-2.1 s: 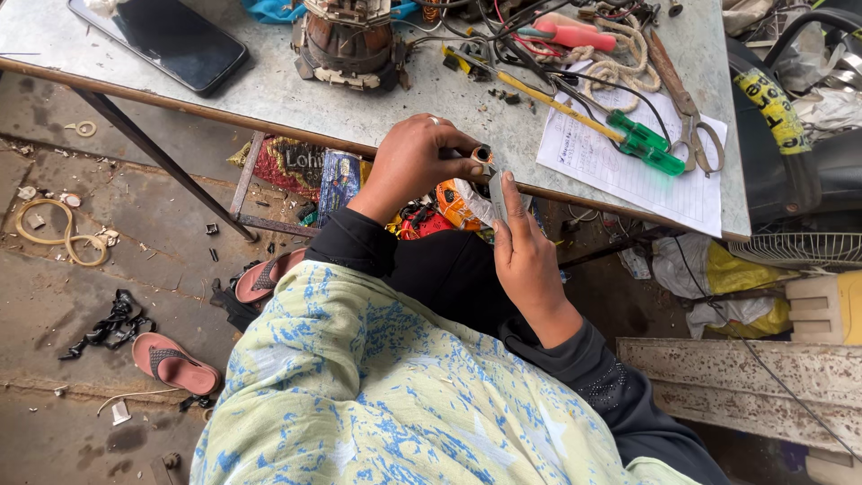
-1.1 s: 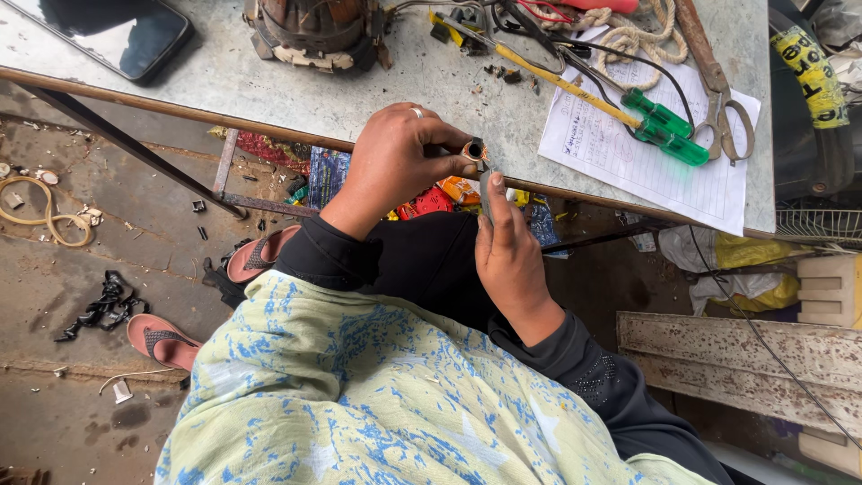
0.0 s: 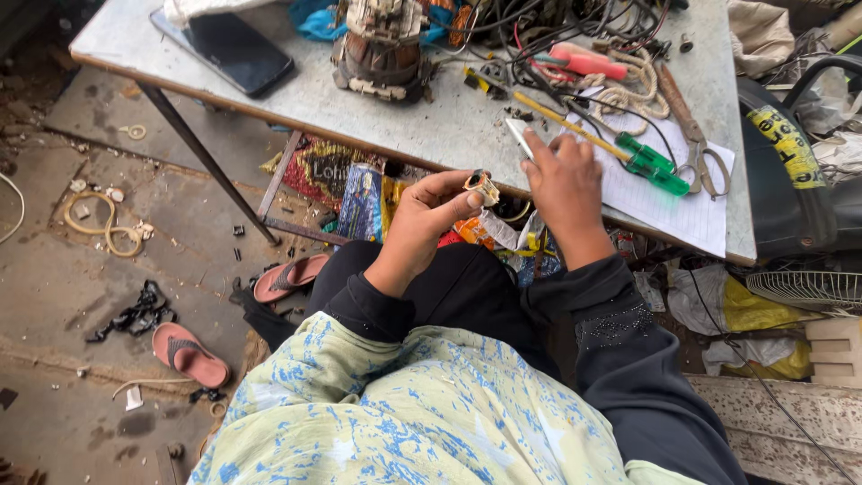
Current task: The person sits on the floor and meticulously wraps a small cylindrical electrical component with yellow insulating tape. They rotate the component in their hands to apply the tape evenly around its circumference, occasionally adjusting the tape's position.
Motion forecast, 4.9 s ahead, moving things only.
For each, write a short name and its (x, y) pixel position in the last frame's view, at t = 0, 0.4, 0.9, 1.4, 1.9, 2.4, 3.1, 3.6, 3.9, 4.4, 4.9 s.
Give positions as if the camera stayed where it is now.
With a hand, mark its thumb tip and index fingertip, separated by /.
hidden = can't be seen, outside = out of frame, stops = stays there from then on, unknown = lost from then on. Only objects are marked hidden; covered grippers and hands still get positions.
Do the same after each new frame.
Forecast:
small cylindrical taped coil component: (482, 187) (504, 257) (512, 278) (510, 278) (508, 271) (508, 287) (521, 290) (512, 286) (523, 292) (518, 278) (514, 277)
silver utility knife: (521, 137) (535, 156) stops
left hand: (471, 202)/(478, 179) (500, 275)/(501, 246) (503, 287)/(513, 263) (505, 295)/(509, 263) (503, 286)/(513, 259) (500, 293)/(510, 276) (512, 299)/(529, 276) (508, 305)/(515, 275) (511, 306)/(524, 284) (505, 285)/(524, 266) (514, 297)/(525, 267)
right hand: (523, 165)/(527, 130) (517, 270)/(527, 258) (549, 281)/(542, 279) (528, 287)/(540, 282) (554, 296)/(553, 292) (525, 292)/(530, 291) (562, 285)/(569, 273) (525, 295)/(532, 289) (542, 295)/(545, 294) (552, 283)/(547, 269) (535, 280)/(543, 277)

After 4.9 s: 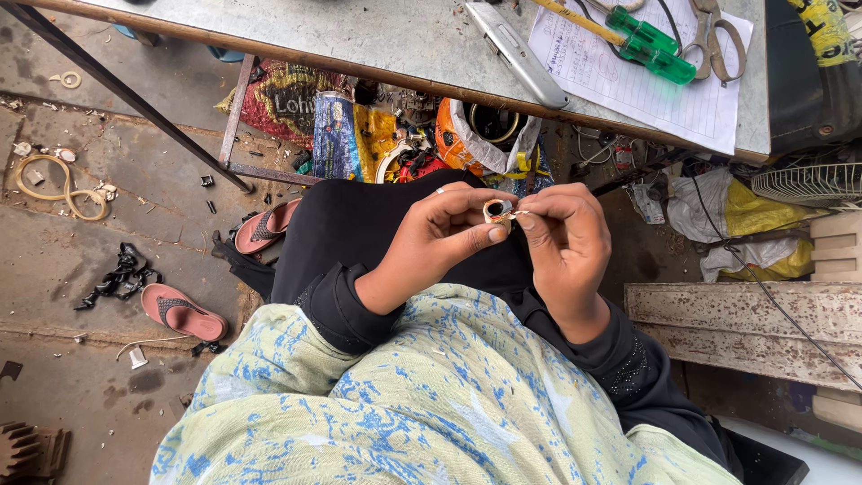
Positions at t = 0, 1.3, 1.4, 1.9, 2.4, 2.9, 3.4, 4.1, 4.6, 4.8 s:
small cylindrical taped coil component: (497, 213) (487, 197) (486, 199) (489, 215) (504, 227) (490, 207) (494, 215) (480, 218) (513, 211) (496, 201)
left hand: (499, 237)/(509, 200) (480, 202)/(493, 169) (478, 208)/(483, 167) (496, 237)/(477, 202) (506, 249)/(497, 216) (489, 229)/(480, 189) (477, 224)/(486, 210) (467, 219)/(448, 212) (483, 228)/(494, 190) (482, 218)/(490, 184)
right hand: (521, 215)/(531, 210) (529, 200)/(529, 198) (532, 200)/(525, 207) (504, 222)/(514, 213) (524, 222)/(529, 216) (498, 232)/(507, 193) (494, 234)/(500, 207) (483, 236)/(485, 218) (494, 232)/(544, 201) (483, 243)/(520, 203)

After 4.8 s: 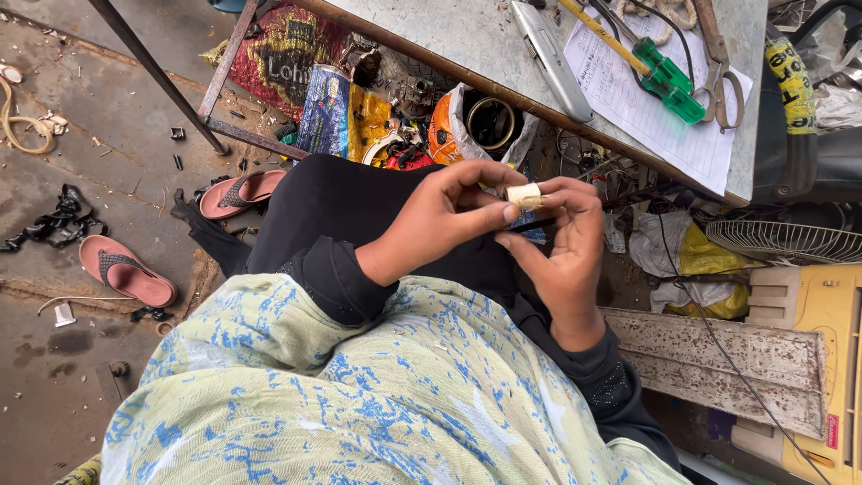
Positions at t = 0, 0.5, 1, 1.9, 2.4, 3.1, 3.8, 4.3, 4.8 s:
small cylindrical taped coil component: (524, 197) (513, 211) (516, 215) (521, 221) (515, 200) (516, 200) (521, 208) (516, 192) (503, 185)
left hand: (509, 211)/(519, 179) (514, 230)/(521, 197) (520, 233)/(515, 207) (512, 231)/(528, 207) (512, 218)/(527, 184) (513, 213)/(528, 178) (521, 230)/(529, 198) (505, 209)/(517, 173) (505, 205)/(515, 169)
right hand: (501, 237)/(548, 201) (525, 225)/(533, 215) (542, 226)/(541, 215) (546, 224)/(543, 222) (522, 222)/(532, 202) (538, 210)/(538, 210) (565, 213)/(563, 209) (499, 222)/(535, 189) (512, 206)/(530, 204)

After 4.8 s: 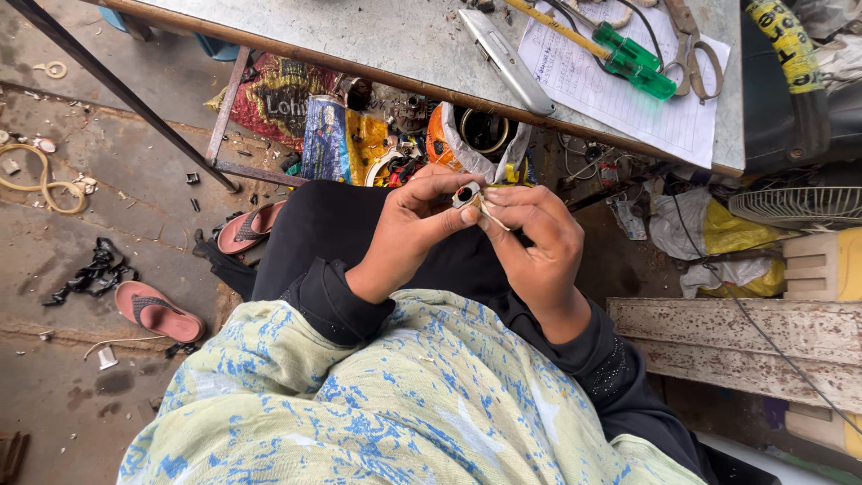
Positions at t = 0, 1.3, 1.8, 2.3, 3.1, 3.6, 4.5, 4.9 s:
small cylindrical taped coil component: (467, 197) (468, 201) (474, 206) (483, 204) (498, 223) (480, 213) (483, 235) (484, 222)
strip of cream insulating tape: (494, 217) (505, 205) (564, 182) (519, 262) hidden hidden hidden hidden
left hand: (474, 215)/(480, 180) (483, 216)/(480, 178) (470, 220)/(472, 176) (479, 223)/(480, 178) (480, 227)/(506, 197) (488, 224)/(494, 195) (484, 250)/(489, 226) (483, 240)/(470, 213)
right hand: (478, 216)/(494, 213) (499, 207)/(506, 199) (566, 180)/(578, 165) (537, 205)/(527, 213) (552, 205)/(557, 203) (588, 197)/(581, 193) (557, 196)/(554, 196) (558, 211)/(545, 210)

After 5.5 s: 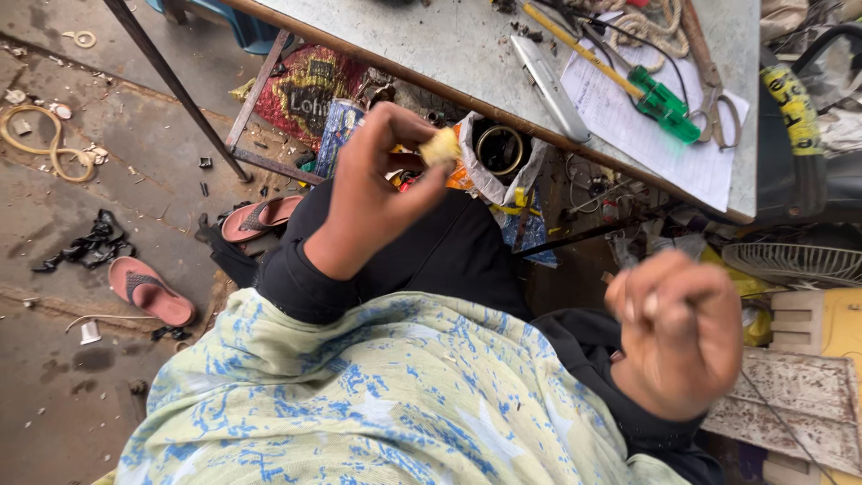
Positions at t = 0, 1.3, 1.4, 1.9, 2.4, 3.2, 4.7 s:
small cylindrical taped coil component: (439, 148) (514, 224) (518, 230) (520, 232) (516, 228) (519, 225) (520, 213)
left hand: (452, 159)/(428, 134) (516, 251)/(524, 203) (517, 258)/(526, 210) (513, 248)/(530, 207) (514, 252)/(518, 207) (513, 238)/(529, 201) (509, 224)/(530, 178)
right hand: (665, 290)/(652, 298) (535, 245)/(549, 232) (540, 245)/(552, 238) (596, 211)/(603, 210) (541, 246)/(549, 236) (554, 236)/(563, 224) (545, 222)/(556, 207)

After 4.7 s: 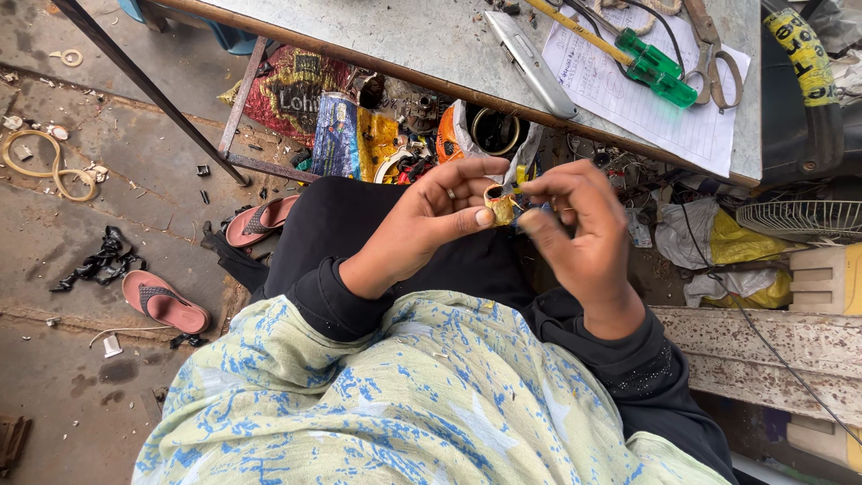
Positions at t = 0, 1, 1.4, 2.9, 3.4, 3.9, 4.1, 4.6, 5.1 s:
small cylindrical taped coil component: (500, 205) (498, 194) (492, 211) (491, 186) (491, 192) (496, 203) (491, 193) (495, 202) (489, 198)
left hand: (489, 217)/(507, 168) (489, 212)/(508, 181) (502, 232)/(509, 204) (475, 186)/(504, 152) (488, 210)/(494, 167) (491, 218)/(498, 175) (489, 213)/(493, 170) (489, 220)/(496, 174) (479, 206)/(500, 168)
right hand: (524, 212)/(534, 196) (525, 199)/(527, 197) (546, 193)/(549, 193) (526, 193)/(530, 183) (515, 209)/(516, 195) (513, 205)/(521, 197) (515, 207)/(521, 195) (518, 211)/(524, 204) (557, 194)/(556, 186)

